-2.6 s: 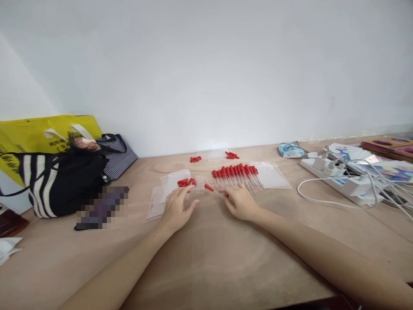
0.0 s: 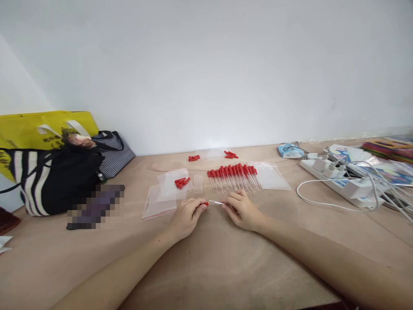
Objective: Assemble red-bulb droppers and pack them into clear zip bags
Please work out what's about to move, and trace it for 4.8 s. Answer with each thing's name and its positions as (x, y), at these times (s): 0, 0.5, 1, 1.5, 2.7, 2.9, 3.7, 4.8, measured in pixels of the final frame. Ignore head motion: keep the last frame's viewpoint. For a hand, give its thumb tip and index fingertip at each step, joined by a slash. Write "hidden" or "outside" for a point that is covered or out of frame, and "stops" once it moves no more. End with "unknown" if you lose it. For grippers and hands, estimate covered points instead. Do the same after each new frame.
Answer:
red rubber bulb: (205, 204) (204, 204) (201, 212) (204, 216) (210, 173) stops
clear glass dropper tube: (216, 203) (214, 206) (215, 209) (214, 213) (212, 182) (212, 182) hidden (212, 185)
red rubber bulb: hidden hidden hidden hidden hidden hidden (189, 179) (204, 201)
clear glass dropper tube: hidden hidden hidden hidden hidden hidden (198, 183) (219, 200)
left hand: (206, 205)/(208, 209) (207, 204)/(207, 211) (208, 211)/(208, 216) (211, 214)/(210, 219) (195, 208)/(194, 206) (195, 207)/(194, 206) (189, 180)/(189, 181) (205, 203)/(208, 204)
right hand: (225, 207)/(221, 206) (223, 209)/(219, 210) (226, 209)/(217, 211) (219, 212)/(217, 215) (212, 179)/(214, 177) (208, 179)/(211, 179) (199, 182)/(201, 184) (228, 204)/(226, 205)

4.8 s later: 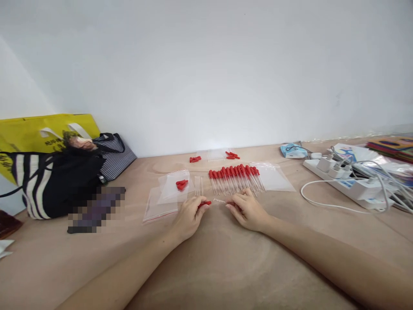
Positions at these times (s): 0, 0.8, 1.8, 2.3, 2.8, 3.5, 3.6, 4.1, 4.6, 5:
red rubber bulb: (205, 203) (206, 209) (209, 210) (210, 193) (220, 175) hidden hidden hidden hidden hidden
clear glass dropper tube: (221, 201) (218, 210) (218, 210) (222, 199) hidden hidden hidden hidden hidden hidden
red rubber bulb: hidden hidden hidden hidden hidden hidden (178, 183) (176, 179) (201, 202) (199, 194)
clear glass dropper tube: hidden hidden hidden hidden hidden (198, 188) (197, 188) (199, 188) (222, 198) (222, 200)
left hand: (207, 205)/(210, 205) (210, 209)/(211, 213) (213, 214)/(216, 211) (203, 207)/(202, 189) (203, 210)/(204, 209) (186, 193)/(188, 194) (179, 187)/(179, 185) (182, 179)/(180, 182) (194, 218)/(192, 216) (200, 199)/(201, 195)
right hand: (230, 206)/(228, 207) (227, 212)/(224, 214) (222, 210)/(223, 216) (227, 203)/(227, 205) (221, 180)/(222, 181) (201, 186)/(205, 188) (201, 185)/(205, 187) (203, 185)/(206, 186) (234, 202)/(231, 202) (233, 203)/(229, 203)

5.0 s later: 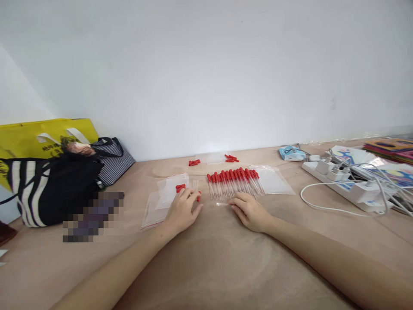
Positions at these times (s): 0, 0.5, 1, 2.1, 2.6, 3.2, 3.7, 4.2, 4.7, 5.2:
red rubber bulb: (199, 199) (204, 194) (201, 209) (200, 208) (204, 215) (204, 215) (210, 194) (221, 174) hidden hidden
clear glass dropper tube: (223, 204) (223, 207) (224, 205) (211, 208) (214, 214) (213, 213) (221, 200) hidden hidden hidden
left hand: (200, 204)/(201, 199) (202, 197)/(205, 195) (203, 211)/(206, 210) (203, 209)/(207, 210) (205, 216)/(208, 222) (209, 217)/(213, 213) (201, 211)/(199, 200) (204, 217)/(204, 218) (189, 196)/(189, 194) (190, 191)/(191, 187)
right hand: (233, 207)/(229, 207) (233, 208)/(230, 209) (235, 206)/(230, 207) (220, 212)/(214, 211) (225, 213)/(213, 213) (218, 214)/(214, 215) (226, 206)/(221, 202) (224, 182)/(223, 181) (212, 186)/(213, 186) (198, 189)/(202, 187)

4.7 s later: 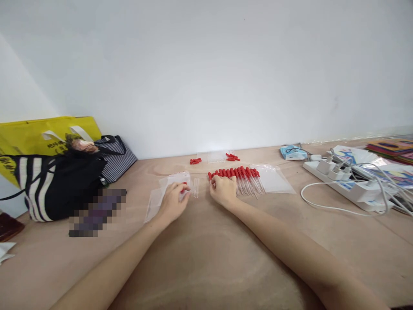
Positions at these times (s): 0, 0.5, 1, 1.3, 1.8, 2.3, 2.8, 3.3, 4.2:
red rubber bulb: hidden (186, 183) (193, 186) (189, 185) (205, 211) (206, 207) (207, 210) (209, 216) (218, 195)
clear glass dropper tube: hidden (198, 187) (212, 185) (223, 195) (226, 198) (221, 204) (219, 212) (218, 216) (229, 199)
clear zip bag: (178, 179) (180, 184) (190, 191) (191, 189) stops
left hand: (190, 194)/(190, 193) (191, 189)/(192, 186) (199, 188)/(198, 187) (193, 186)/(193, 187) (201, 211)/(204, 208) (209, 208)/(210, 209) (210, 212)/(214, 214) (214, 219)/(215, 221) (207, 214)/(212, 199)
right hand: (213, 184)/(214, 184) (199, 188)/(203, 185) (214, 189)/(214, 185) (232, 202)/(225, 196) (234, 201)/(229, 203) (230, 207)/(224, 207) (227, 215)/(221, 217) (224, 216)/(222, 220) (233, 201)/(230, 200)

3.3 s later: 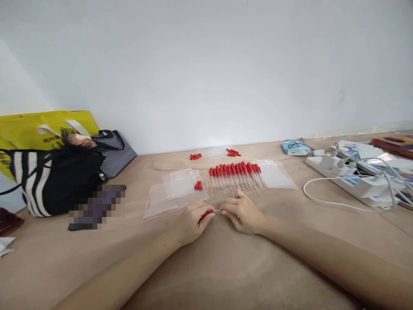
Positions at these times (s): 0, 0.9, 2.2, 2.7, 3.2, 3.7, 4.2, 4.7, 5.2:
red rubber bulb: (208, 212) (218, 190) hidden hidden hidden hidden hidden hidden hidden
clear glass dropper tube: (218, 211) (229, 195) hidden hidden hidden hidden hidden hidden hidden
red rubber bulb: hidden hidden hidden hidden (195, 181) (195, 179) (210, 200) (208, 203) (210, 213)
clear glass dropper tube: hidden hidden (208, 178) (219, 175) (239, 179) (231, 185) (219, 199) (219, 204) (220, 211)
left hand: (213, 214)/(215, 216) (207, 210)/(212, 194) (207, 180)/(203, 178) (215, 181)/(214, 185) (199, 183)/(198, 184) (193, 183)/(193, 187) (211, 202)/(215, 204) (212, 203)/(215, 206) (217, 213)/(218, 216)
right hand: (224, 211)/(222, 215) (233, 197)/(230, 195) (242, 185)/(240, 186) (232, 186)/(229, 188) (239, 178)/(235, 183) (234, 186)/(230, 189) (226, 202)/(222, 200) (225, 207)/(221, 209) (225, 213)/(222, 213)

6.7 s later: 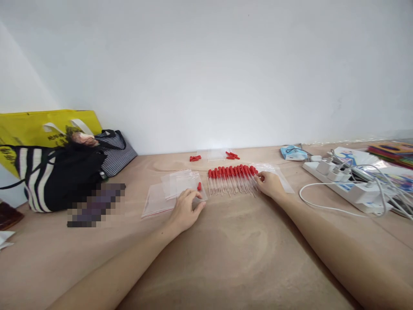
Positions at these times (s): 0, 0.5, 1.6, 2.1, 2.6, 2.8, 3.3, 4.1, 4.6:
red rubber bulb: hidden (198, 184) (189, 200) (190, 198) (206, 196) (203, 199) (206, 202) (208, 209) (211, 213)
clear glass dropper tube: hidden hidden (205, 185) (204, 185) (221, 193) (219, 199) (218, 202) (219, 209) (219, 214)
left hand: (202, 202)/(202, 200) (200, 185)/(197, 187) (188, 202)/(188, 203) (189, 201)/(189, 201) (206, 200)/(210, 199) (208, 200)/(208, 202) (210, 203)/(215, 203) (213, 209)/(214, 213) (217, 214)/(216, 219)
right hand: (256, 177)/(256, 179) (229, 191)/(227, 189) (207, 185)/(211, 183) (208, 186)/(209, 186) (232, 198)/(224, 197) (229, 203)/(224, 203) (226, 207)/(222, 206) (228, 211)/(223, 211) (226, 213)/(222, 216)

